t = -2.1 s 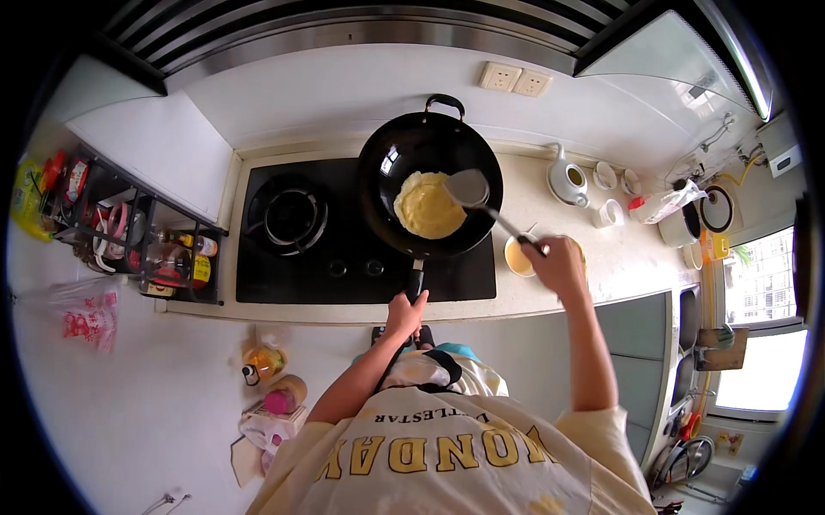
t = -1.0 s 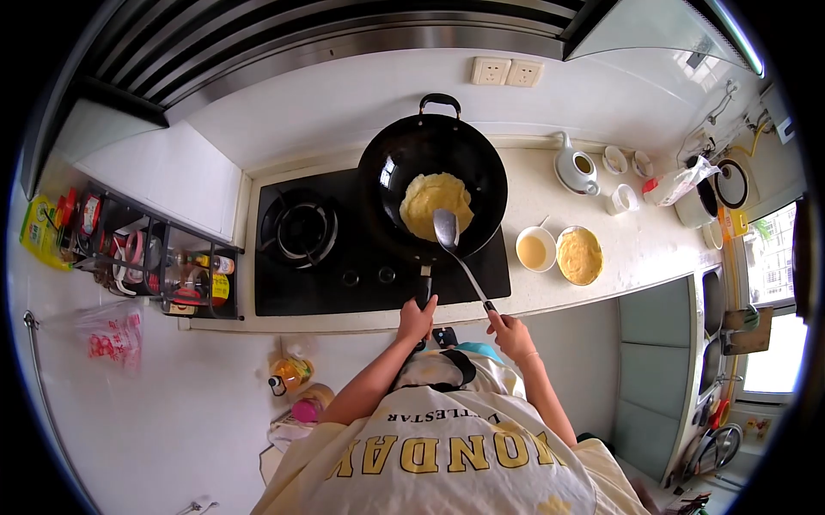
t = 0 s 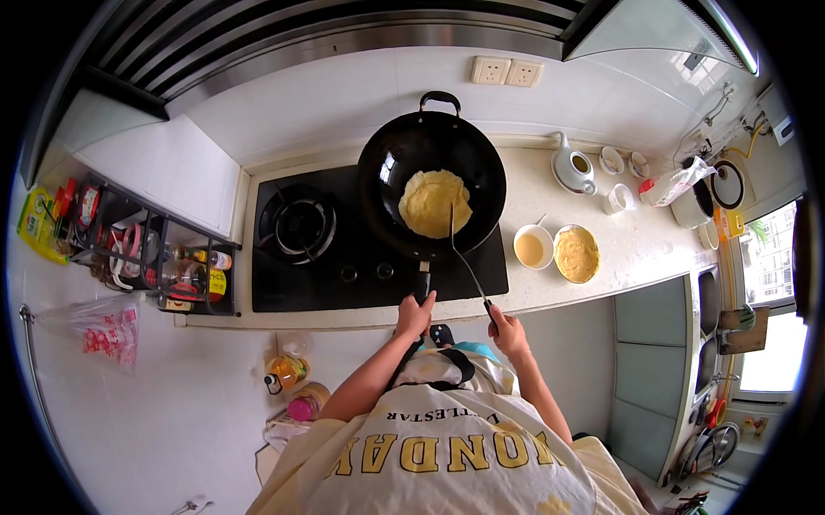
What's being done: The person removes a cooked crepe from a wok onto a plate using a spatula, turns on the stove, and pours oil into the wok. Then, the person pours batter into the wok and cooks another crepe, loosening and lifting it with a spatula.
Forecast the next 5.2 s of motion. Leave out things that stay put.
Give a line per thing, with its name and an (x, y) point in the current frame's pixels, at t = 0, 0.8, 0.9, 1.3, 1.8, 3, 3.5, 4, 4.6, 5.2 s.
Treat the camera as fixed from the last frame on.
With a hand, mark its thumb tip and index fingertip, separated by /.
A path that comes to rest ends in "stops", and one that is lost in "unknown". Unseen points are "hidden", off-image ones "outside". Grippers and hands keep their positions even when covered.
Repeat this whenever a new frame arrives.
metal spatula with black handle: (468, 268) (467, 267) (467, 267) (468, 267) (467, 267) (478, 223) (453, 240) (450, 242) (447, 217) (463, 227)
thin yellow crepe: (434, 203) (434, 203) (434, 203) (434, 203) (434, 203) (434, 203) (430, 203) (431, 202) (427, 179) (424, 191)
right hand: (493, 306)/(492, 336) (493, 306)/(493, 336) (493, 306)/(493, 337) (492, 307)/(493, 335) (492, 306)/(492, 337) (495, 215)/(501, 195) (474, 238)/(479, 238) (462, 263)/(476, 270) (455, 251)/(464, 267) (490, 282)/(493, 258)

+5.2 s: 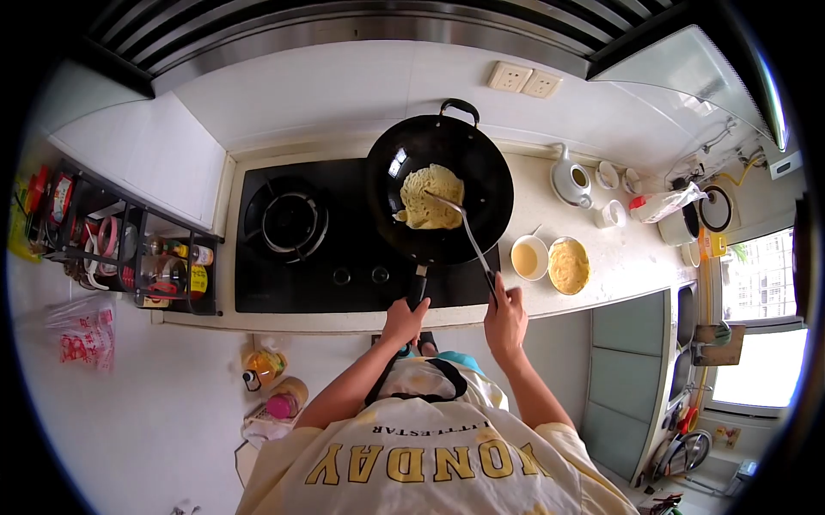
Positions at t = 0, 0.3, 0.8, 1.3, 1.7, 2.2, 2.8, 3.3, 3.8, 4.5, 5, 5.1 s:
metal spatula with black handle: (472, 239) (498, 245) (455, 249) (459, 226) (504, 247) (511, 266) (512, 267) (511, 268) (489, 273) (482, 268) stops
left hand: (429, 300)/(418, 317) (430, 301)/(419, 317) (431, 301)/(420, 318) (430, 301)/(419, 317) (402, 284)/(406, 298) (391, 282)/(378, 268) (384, 285)/(383, 261) (383, 279)/(373, 261) (433, 307)/(418, 321) (424, 313)/(413, 324) stops
right hand: (495, 297)/(500, 274) (509, 310)/(519, 290) (476, 301)/(483, 285) (478, 278)/(485, 262) (511, 303)/(519, 298) (518, 325)/(526, 320) (517, 328)/(526, 323) (517, 329)/(525, 323) (499, 321)/(504, 331) (491, 315)/(490, 330) stops

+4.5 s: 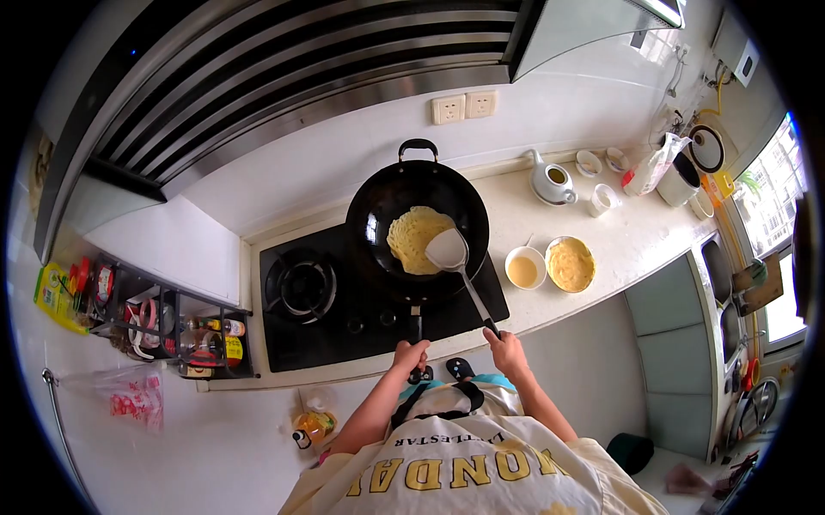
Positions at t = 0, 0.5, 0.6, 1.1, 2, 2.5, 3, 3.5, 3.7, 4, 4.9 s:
black wok: (418, 230) (417, 231) (418, 231) (417, 232) (417, 251) (412, 234) stops
metal spatula with black handle: (470, 288) (471, 288) (471, 288) (470, 289) (537, 248) (528, 240) (451, 285) (492, 247) (486, 252) (482, 260) (498, 280)
thin yellow crepe: (420, 239) (420, 239) (420, 239) (420, 239) (424, 261) (417, 248) stops
left hand: (429, 342)/(421, 354) (429, 342)/(422, 354) (429, 342)/(422, 354) (429, 341)/(422, 354) (402, 382)/(398, 378) (421, 341)/(410, 350) (432, 339)/(425, 353) (438, 336)/(431, 352) stops
right hand: (487, 330)/(495, 344) (486, 329)/(493, 346) (487, 329)/(493, 346) (486, 330)/(492, 346) (546, 307)/(545, 334) (543, 291)/(536, 317) (476, 320)/(483, 341) (506, 293)/(514, 291) (503, 292)/(511, 290) (492, 297)/(500, 298) (524, 319)/(527, 332)

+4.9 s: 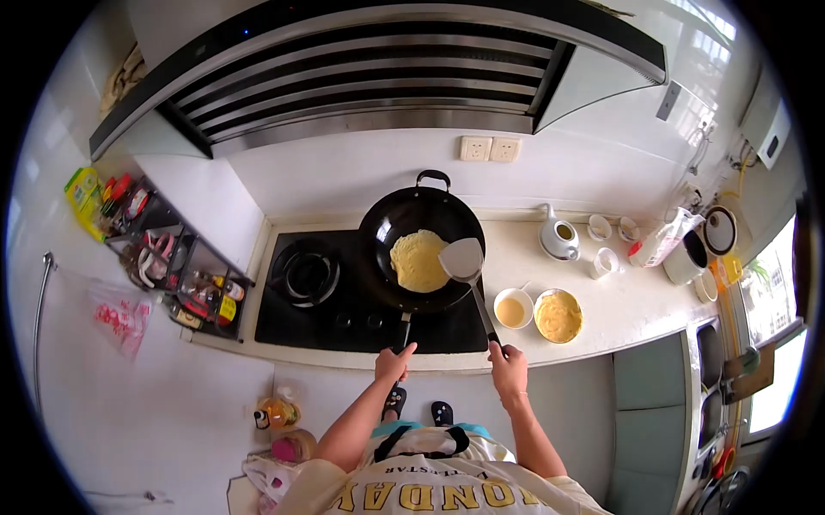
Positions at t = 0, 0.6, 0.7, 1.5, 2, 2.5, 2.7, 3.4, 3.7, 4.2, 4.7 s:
metal spatula with black handle: (480, 303) (475, 315) (467, 320) (448, 312) stops
right hand: (494, 343)/(495, 358) (495, 351)/(500, 370) (485, 351)/(489, 370) (460, 346)/(468, 363) (459, 347)/(466, 365) (458, 349)/(467, 366) stops

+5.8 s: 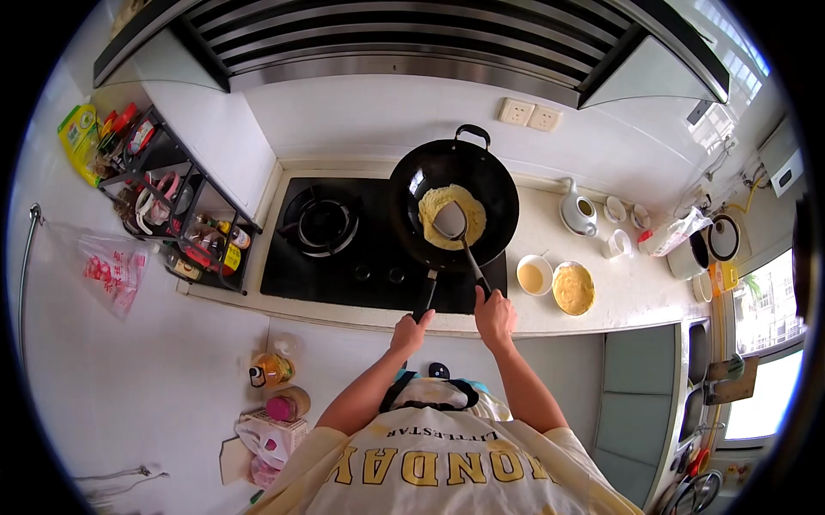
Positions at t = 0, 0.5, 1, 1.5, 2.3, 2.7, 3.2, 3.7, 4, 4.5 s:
metal spatula with black handle: (470, 257) (468, 258) (465, 248) (467, 255) (458, 256) stops
right hand: (480, 288)/(491, 305) (479, 290)/(490, 306) (478, 291)/(490, 309) (479, 288)/(490, 303) (471, 290)/(482, 307) (470, 283)/(480, 300) stops

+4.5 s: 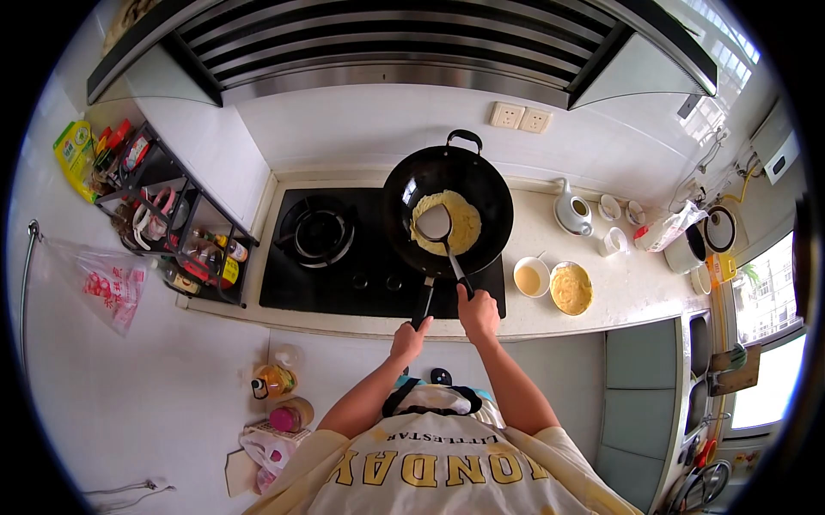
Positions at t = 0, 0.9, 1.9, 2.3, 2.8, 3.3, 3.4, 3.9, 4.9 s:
black wok: (447, 211) (447, 211) (448, 211) (450, 228) (461, 228) (446, 215) stops
metal spatula with black handle: (451, 256) (471, 287) (493, 276) (539, 286) (569, 263) (516, 254) (509, 251) (482, 254) (485, 218)
thin yellow crepe: (446, 223) (445, 221) (445, 221) (449, 240) (465, 239) (450, 219) (450, 219) (442, 212) (463, 184)
left hand: (431, 318)/(418, 340) (430, 319)/(418, 338) (439, 314)/(434, 317) (425, 334)/(415, 336) (428, 338)/(418, 340) (444, 317)/(436, 321) (448, 315)/(441, 321) (455, 312)/(447, 325) (441, 313)/(434, 326)
right hand: (461, 287)/(472, 303) (483, 326)/(486, 343) (502, 323)/(499, 350) (540, 335)/(531, 362) (574, 314)/(564, 339) (535, 258)/(548, 258) (527, 247)/(539, 251) (496, 254)/(502, 257) (493, 255)/(497, 265)

